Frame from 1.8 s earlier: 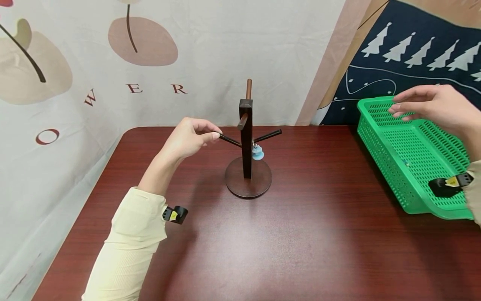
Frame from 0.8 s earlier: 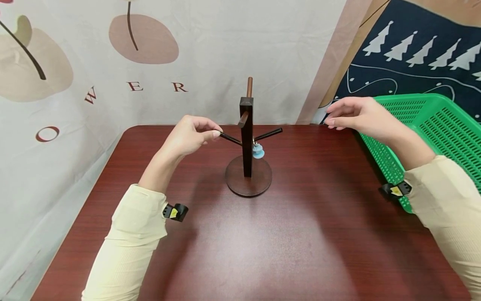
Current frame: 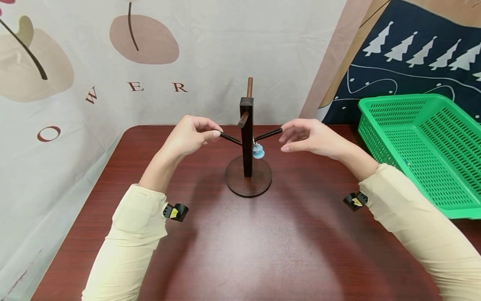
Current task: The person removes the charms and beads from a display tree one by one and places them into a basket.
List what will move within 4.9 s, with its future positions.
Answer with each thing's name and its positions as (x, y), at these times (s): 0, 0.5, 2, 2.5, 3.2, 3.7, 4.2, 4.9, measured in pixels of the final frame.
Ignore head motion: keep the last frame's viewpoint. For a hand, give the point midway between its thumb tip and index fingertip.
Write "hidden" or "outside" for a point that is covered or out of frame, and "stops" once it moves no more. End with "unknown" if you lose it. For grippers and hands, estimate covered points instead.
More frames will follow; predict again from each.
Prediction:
light blue charm with metal ring: (258, 151) (258, 151) (264, 150) (267, 149) (272, 147) (276, 145) (280, 144) (283, 144)
right hand: (276, 140) (259, 146) (255, 148) (258, 147) (265, 146) (272, 147) (273, 144) (275, 143)

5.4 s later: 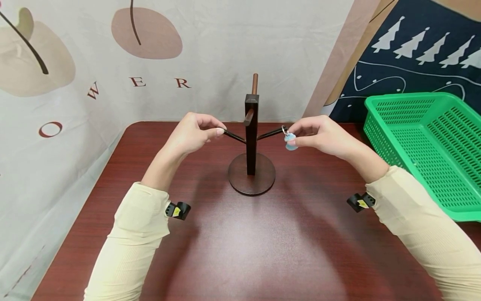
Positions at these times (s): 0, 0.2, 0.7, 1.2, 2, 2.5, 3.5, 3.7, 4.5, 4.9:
light blue charm with metal ring: (291, 141) (291, 141) (294, 140) (297, 137) (303, 133) (316, 127) (361, 118) (371, 117) (427, 118) (440, 123)
right hand: (282, 140) (283, 140) (285, 138) (288, 136) (294, 132) (308, 125) (354, 115) (364, 115) (418, 112) (432, 115)

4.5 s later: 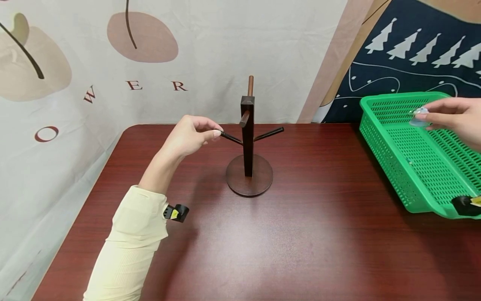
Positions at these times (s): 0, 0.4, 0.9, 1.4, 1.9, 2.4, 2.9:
light blue charm with metal ring: (420, 117) (433, 122) (436, 124) hidden hidden hidden hidden
right hand: (411, 111) (425, 114) (431, 120) (434, 118) (432, 117) (419, 116) unknown

